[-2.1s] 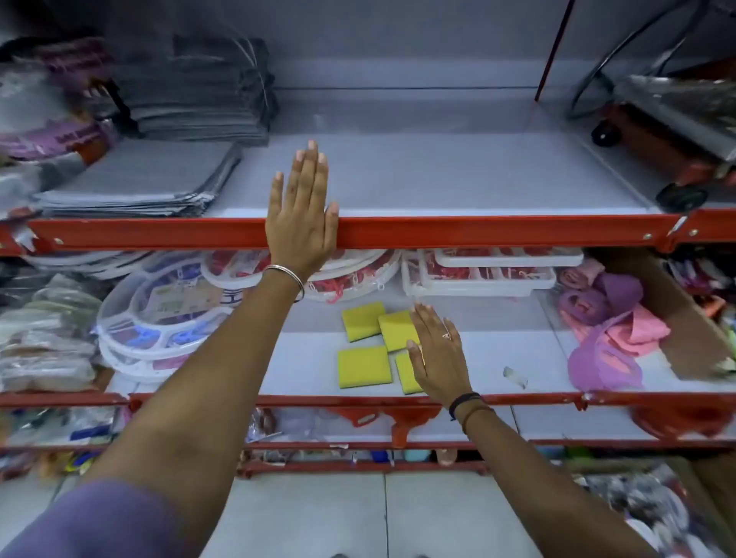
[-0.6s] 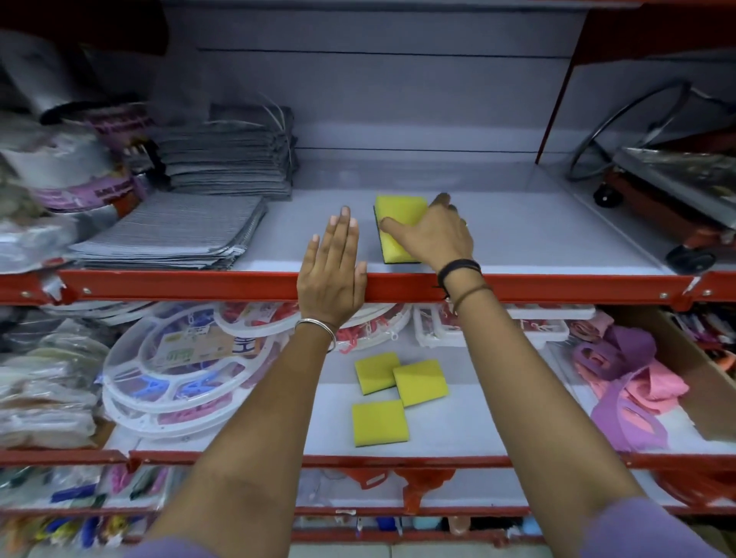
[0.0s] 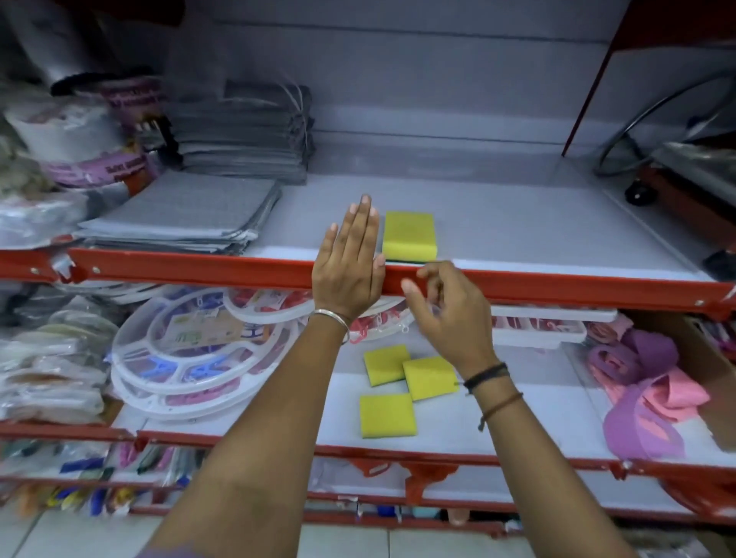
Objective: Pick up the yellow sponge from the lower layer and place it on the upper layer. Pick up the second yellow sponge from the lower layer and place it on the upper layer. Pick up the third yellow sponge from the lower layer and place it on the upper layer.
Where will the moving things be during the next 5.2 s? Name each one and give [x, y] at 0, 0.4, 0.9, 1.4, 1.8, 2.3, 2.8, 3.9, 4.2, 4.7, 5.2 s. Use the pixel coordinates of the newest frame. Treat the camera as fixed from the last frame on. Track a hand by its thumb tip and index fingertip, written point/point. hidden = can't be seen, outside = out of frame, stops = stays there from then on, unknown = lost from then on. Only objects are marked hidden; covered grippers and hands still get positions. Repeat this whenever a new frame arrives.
yellow sponge: [388, 415] [379, 414] [389, 383] [461, 251] [469, 238] [476, 240] stops
yellow sponge: [430, 377] [430, 377] [430, 377] [430, 377] [430, 377] [430, 377] [424, 380] [547, 220] [537, 240] [547, 239] [547, 239]
yellow sponge: [386, 364] [386, 364] [386, 364] [386, 364] [386, 364] [386, 364] [386, 364] [386, 364] [386, 364] [386, 364] [397, 399]
right hand: [408, 278]/[422, 276] [383, 436]/[380, 384] [385, 411]/[399, 355] [439, 276]/[472, 225] [453, 216]/[504, 220] [434, 336]/[434, 334] [446, 402]/[433, 363] [528, 230]/[579, 215] [539, 216]/[571, 225] [407, 372]/[407, 357] [401, 423]/[413, 380]

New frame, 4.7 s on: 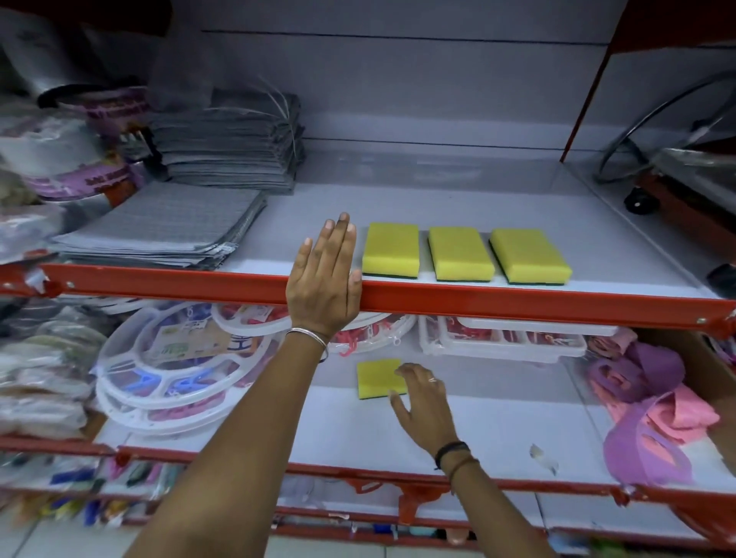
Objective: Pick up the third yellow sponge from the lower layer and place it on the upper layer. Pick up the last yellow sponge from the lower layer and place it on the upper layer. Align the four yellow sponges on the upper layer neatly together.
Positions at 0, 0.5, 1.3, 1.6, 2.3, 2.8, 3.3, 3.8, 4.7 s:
yellow sponge: [391, 250] [391, 250] [391, 250] [391, 250] [391, 250] [391, 250] [393, 251] [379, 261] [381, 258]
yellow sponge: [461, 253] [461, 253] [461, 253] [461, 253] [461, 253] [461, 253] [454, 257] [431, 261] [453, 271]
yellow sponge: [381, 377] [386, 416] [539, 248] [588, 233] [589, 251] [579, 258] [592, 260] [592, 260] [583, 258]
left hand: [352, 261]/[345, 222] [354, 260]/[348, 223] [352, 262]/[343, 220] [353, 262]/[344, 220] [354, 264]/[345, 225] [355, 264]/[344, 225] [392, 248]/[389, 231] [391, 265]/[385, 244] [519, 244]/[515, 224]
right hand: [392, 391]/[394, 373] [389, 442]/[402, 397] [513, 270]/[563, 230] [562, 224]/[620, 224] [569, 236]/[622, 236] [566, 217]/[607, 217] [452, 254]/[448, 234] [433, 270]/[434, 250] [588, 252]/[582, 236]

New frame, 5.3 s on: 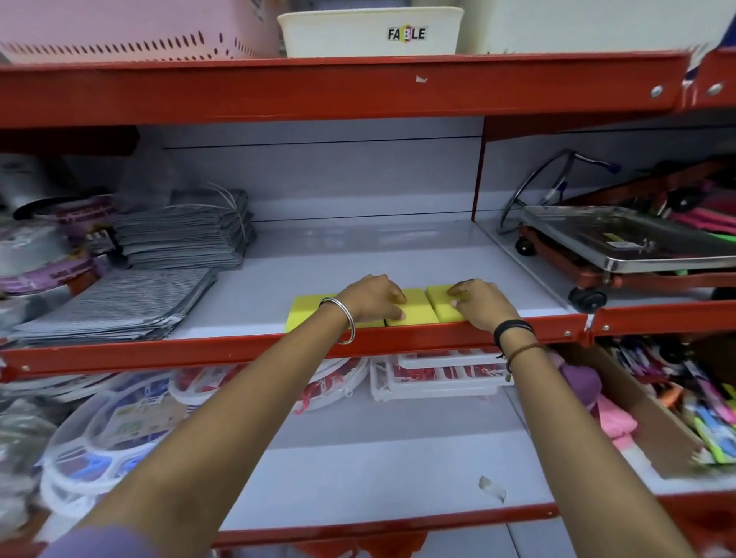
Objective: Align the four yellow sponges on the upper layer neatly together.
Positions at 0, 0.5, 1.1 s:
yellow sponge: [412, 307] [403, 307] [396, 308]
left hand: [403, 311]/[403, 298] [374, 301]/[378, 288] [343, 299]/[334, 320]
right hand: [455, 302]/[449, 293] [431, 300]/[435, 292] [413, 310]/[415, 296]

